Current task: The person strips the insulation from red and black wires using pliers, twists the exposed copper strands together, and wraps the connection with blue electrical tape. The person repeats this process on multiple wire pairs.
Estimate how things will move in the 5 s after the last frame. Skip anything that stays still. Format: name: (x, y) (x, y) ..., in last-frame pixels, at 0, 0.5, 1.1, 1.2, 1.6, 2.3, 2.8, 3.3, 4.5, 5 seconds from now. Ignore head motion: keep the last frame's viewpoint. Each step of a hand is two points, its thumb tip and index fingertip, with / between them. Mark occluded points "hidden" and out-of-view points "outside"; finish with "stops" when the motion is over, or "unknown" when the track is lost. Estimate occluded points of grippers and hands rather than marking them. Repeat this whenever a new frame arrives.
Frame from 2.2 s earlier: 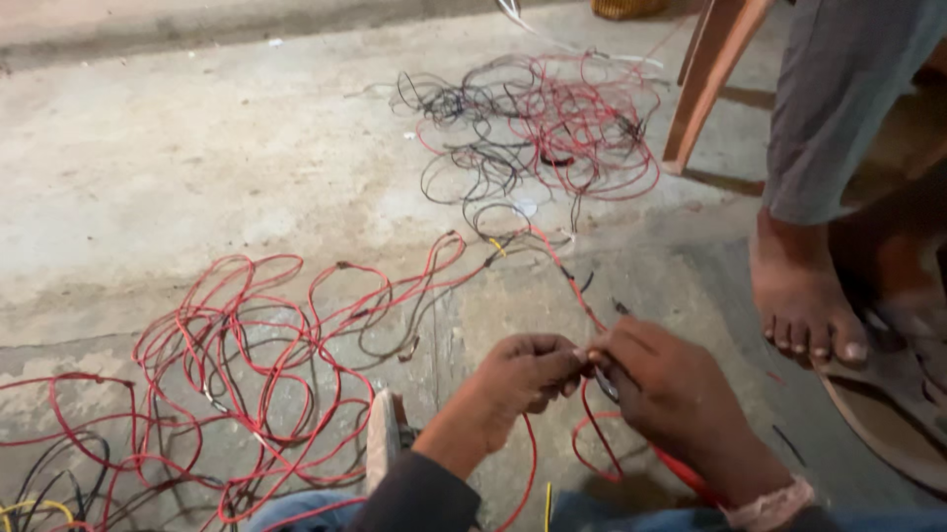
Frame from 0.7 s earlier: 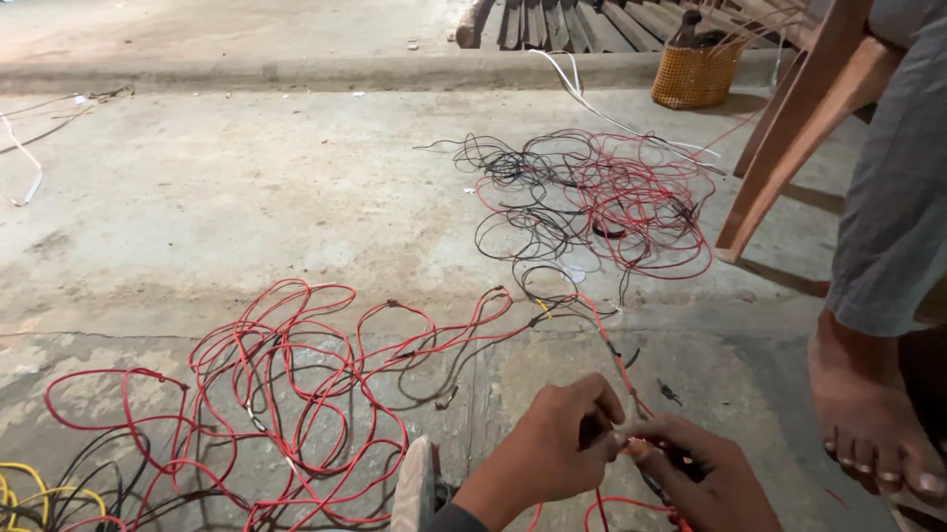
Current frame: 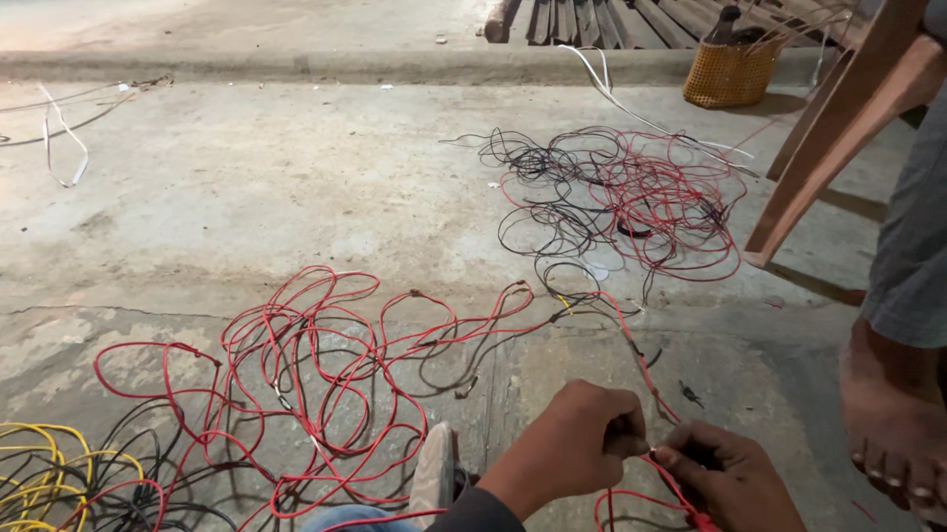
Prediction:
spliced red wire: (651, 451) (640, 429) (615, 398) (623, 403) (711, 501) (617, 409) (678, 413) (670, 447) (680, 480) (696, 497)
blue electrical tape roll: hidden hidden hidden hidden (681, 474) (765, 491) (679, 493) (652, 520) (650, 505) (725, 505)
left hand: (623, 447)/(629, 439) (593, 430)/(611, 426) (586, 402)/(589, 410) (594, 404)/(596, 414) (666, 507)/(669, 512) (604, 425)/(604, 435) (663, 480)/(668, 433) (648, 469)/(651, 461) (636, 475)/(640, 473) (646, 522)/(680, 483)
right hand: (661, 453)/(668, 457) (675, 462)/(677, 403) unknown

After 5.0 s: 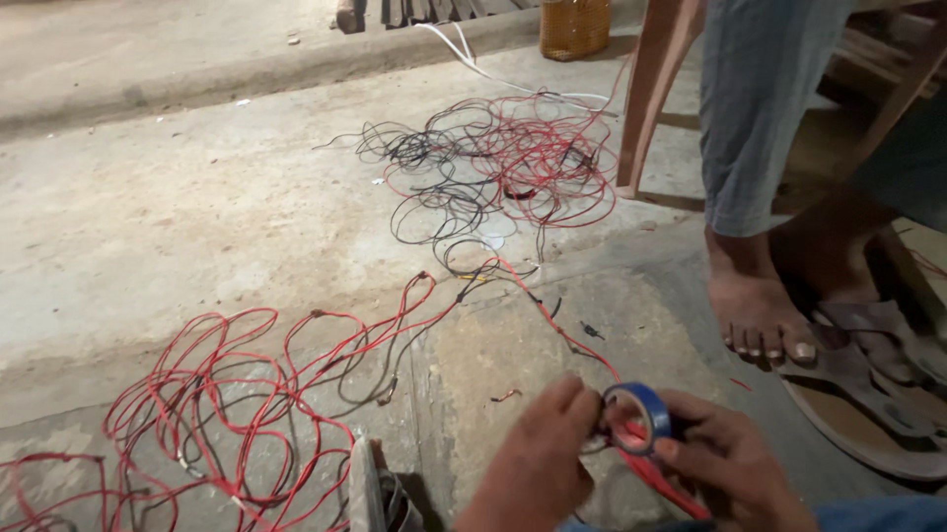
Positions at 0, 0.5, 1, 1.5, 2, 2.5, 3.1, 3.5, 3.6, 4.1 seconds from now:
spliced red wire: (607, 421) (603, 419) (595, 408) (623, 434) (617, 414) (633, 424) (616, 417) (611, 439) (622, 439) (613, 408)
blue electrical tape roll: (635, 418) (609, 447) (613, 442) (601, 418) (624, 449) (640, 405) (625, 451) (633, 414) (604, 410) (621, 426)
left hand: (573, 458)/(590, 415) (561, 449)/(574, 410) (577, 429)/(567, 422) (599, 444)/(580, 444) (593, 429)/(586, 432) (618, 461)/(626, 434) (590, 436)/(586, 435) (598, 450)/(583, 447) (591, 448)/(578, 446) (590, 427)/(585, 412)
right hand: (655, 447)/(627, 403) (603, 466)/(625, 427) (614, 437)/(614, 441) (609, 506)/(601, 434) (624, 449)/(645, 434) (656, 460)/(629, 410) (626, 445)/(630, 429) (650, 452)/(622, 418) (643, 483)/(605, 423) (605, 430)/(657, 412)

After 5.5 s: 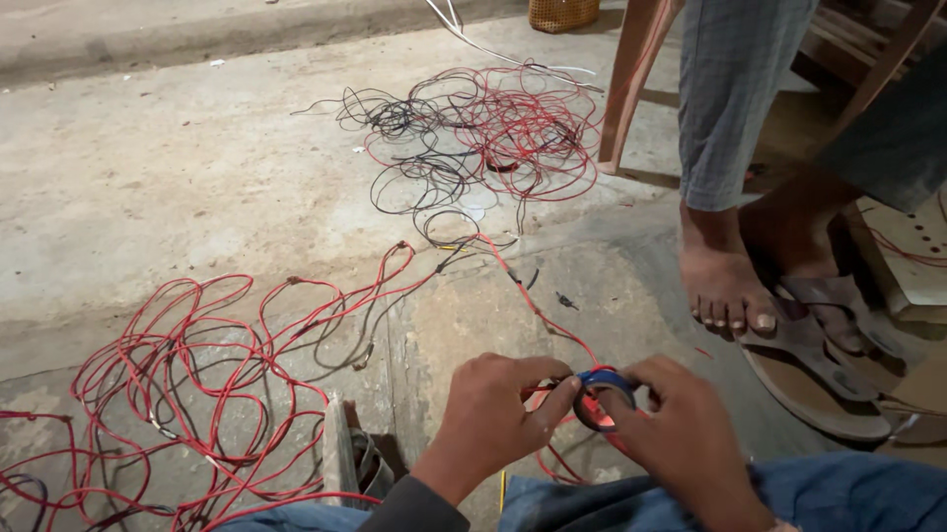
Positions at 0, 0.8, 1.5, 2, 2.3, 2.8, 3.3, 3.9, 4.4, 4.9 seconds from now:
spliced red wire: (589, 374) (575, 391) (584, 381) (593, 379) (631, 407) (576, 376) (579, 390) (574, 383) (580, 397) (565, 378)
blue electrical tape roll: (604, 400) (600, 412) (612, 401) (635, 399) (614, 382) (593, 401) (614, 360) (607, 405) (580, 413) (586, 397)
left hand: (573, 387)/(569, 384) (563, 403)/(557, 389) (576, 402)/(566, 401) (588, 390)/(575, 385) (606, 436)/(604, 418) (565, 384)/(554, 382) (553, 410)/(556, 393) (562, 393)/(558, 387) (567, 408)/(555, 400) (559, 385)/(562, 384)
right hand: (599, 395)/(620, 387) (594, 415)/(622, 399) (614, 398)/(623, 380) (636, 393)/(633, 394) (652, 426)/(620, 377) (603, 403)/(629, 376) (630, 402)/(608, 367) (606, 400)/(630, 398) (587, 429)/(573, 415) (616, 385)/(602, 379)

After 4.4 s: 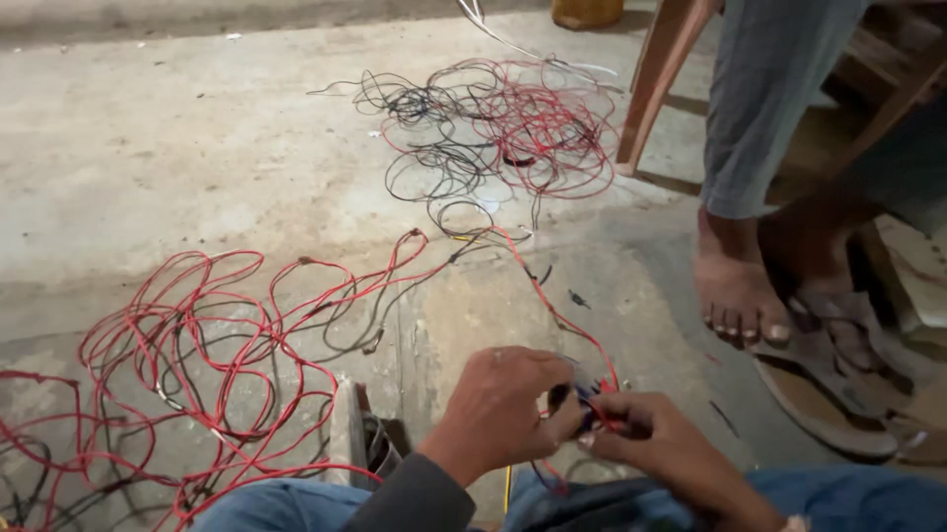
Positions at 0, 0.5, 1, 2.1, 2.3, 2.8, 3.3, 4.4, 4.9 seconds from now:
spliced red wire: (592, 396) (574, 376) (602, 396) (593, 400) (592, 400) (594, 398) (573, 416) (587, 394) (577, 390)
blue electrical tape roll: (587, 412) (593, 397) (575, 370) (587, 423) (608, 414) (568, 366) (579, 452) (578, 414) (603, 408)
left hand: (578, 406)/(567, 397) (569, 383)/(571, 382) (599, 396)/(586, 386) (587, 381)/(573, 374) (597, 367)/(596, 369) (589, 367)/(577, 403) (577, 406)/(563, 411) (580, 379)/(556, 398) (609, 444)/(594, 370)
right hand: (594, 428)/(579, 413) (624, 387)/(610, 380) (614, 427)/(602, 397) (612, 405)/(605, 387) (623, 397)/(608, 377) (613, 414)/(603, 407) (596, 417)/(601, 411) (604, 404)/(599, 393) (599, 417)/(600, 378)

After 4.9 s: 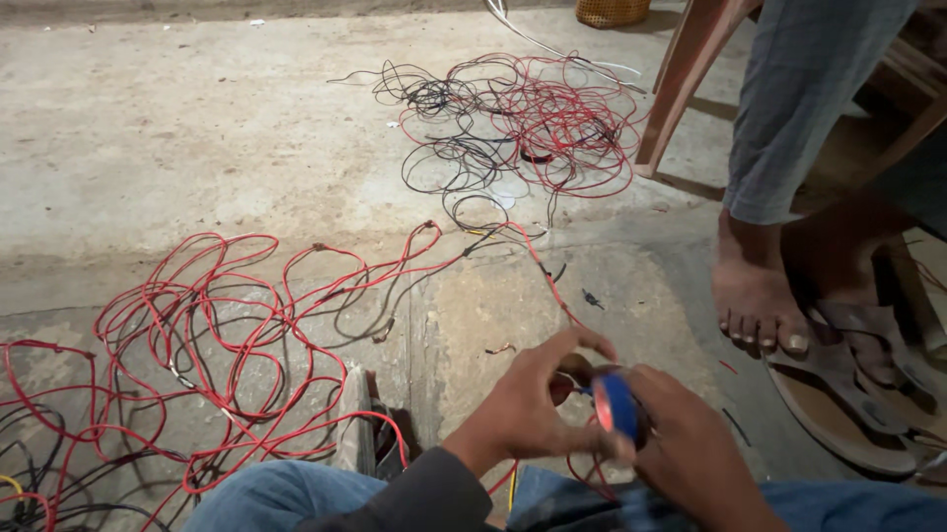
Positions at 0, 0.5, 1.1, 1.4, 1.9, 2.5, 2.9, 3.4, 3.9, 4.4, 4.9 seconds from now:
spliced red wire: (587, 390) (603, 387) (605, 395) (623, 377) (609, 395) (619, 394) (643, 395) (633, 389) (628, 401) (595, 421) (623, 393)
blue electrical tape roll: (614, 409) (570, 346) (596, 409) (606, 365) (586, 358) (610, 434) (614, 352) (632, 436) (606, 386) (574, 386) (609, 395)
left hand: (619, 446)/(606, 371) (602, 364)/(595, 377) (600, 372)/(577, 358) (603, 352)/(617, 404) (601, 350)/(591, 386) (615, 375)/(597, 382) (642, 379)/(617, 384) (626, 366)/(620, 416) (643, 420)/(603, 402) (589, 366)/(572, 411) (588, 343)/(586, 388)
right hand: (609, 419)/(611, 380) (631, 412)/(620, 387) (640, 411)/(621, 381) (648, 395)/(634, 370) (626, 415)/(621, 391) (635, 409)/(628, 377) (655, 393)/(648, 382) (642, 397)/(645, 375) (638, 429)/(627, 423) (612, 435)/(599, 411) (641, 404)/(628, 378)

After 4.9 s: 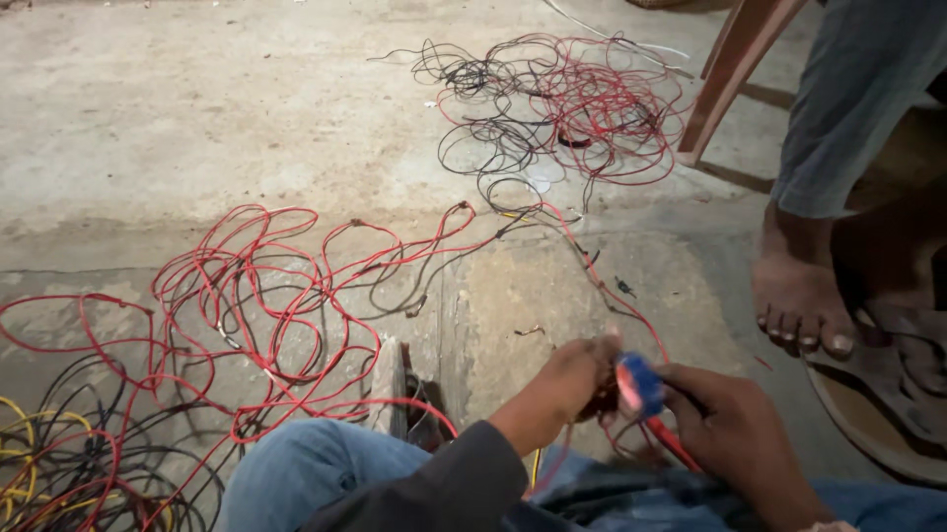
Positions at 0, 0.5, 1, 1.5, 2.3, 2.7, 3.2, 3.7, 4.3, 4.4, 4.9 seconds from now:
spliced red wire: (651, 383) (644, 377) (657, 365) (623, 355) (615, 390) (617, 368) (633, 360) (638, 379) (631, 350) (627, 352) (628, 374)
blue electrical tape roll: (636, 384) (621, 353) (630, 400) (641, 372) (609, 413) (585, 374) (619, 390) (612, 402) (632, 382) (628, 381) (617, 391)
left hand: (618, 331)/(613, 376) (629, 332)/(618, 370) (620, 329)/(629, 355) (613, 329)/(618, 357) (606, 382)/(590, 370) (578, 334)/(570, 351) (598, 343)/(590, 347) (612, 353)/(594, 353) (604, 358)/(596, 359) (603, 355)/(591, 358) (606, 378)/(604, 368)
right hand: (669, 395)/(657, 369) (678, 402)/(660, 369) (679, 379)/(671, 355) (636, 385)/(637, 367) (606, 434)/(611, 408) (626, 403)/(648, 393) (636, 396)/(625, 412) (610, 427)/(617, 388) (639, 379)/(647, 376) (642, 380)/(638, 384) (611, 413)/(616, 393)

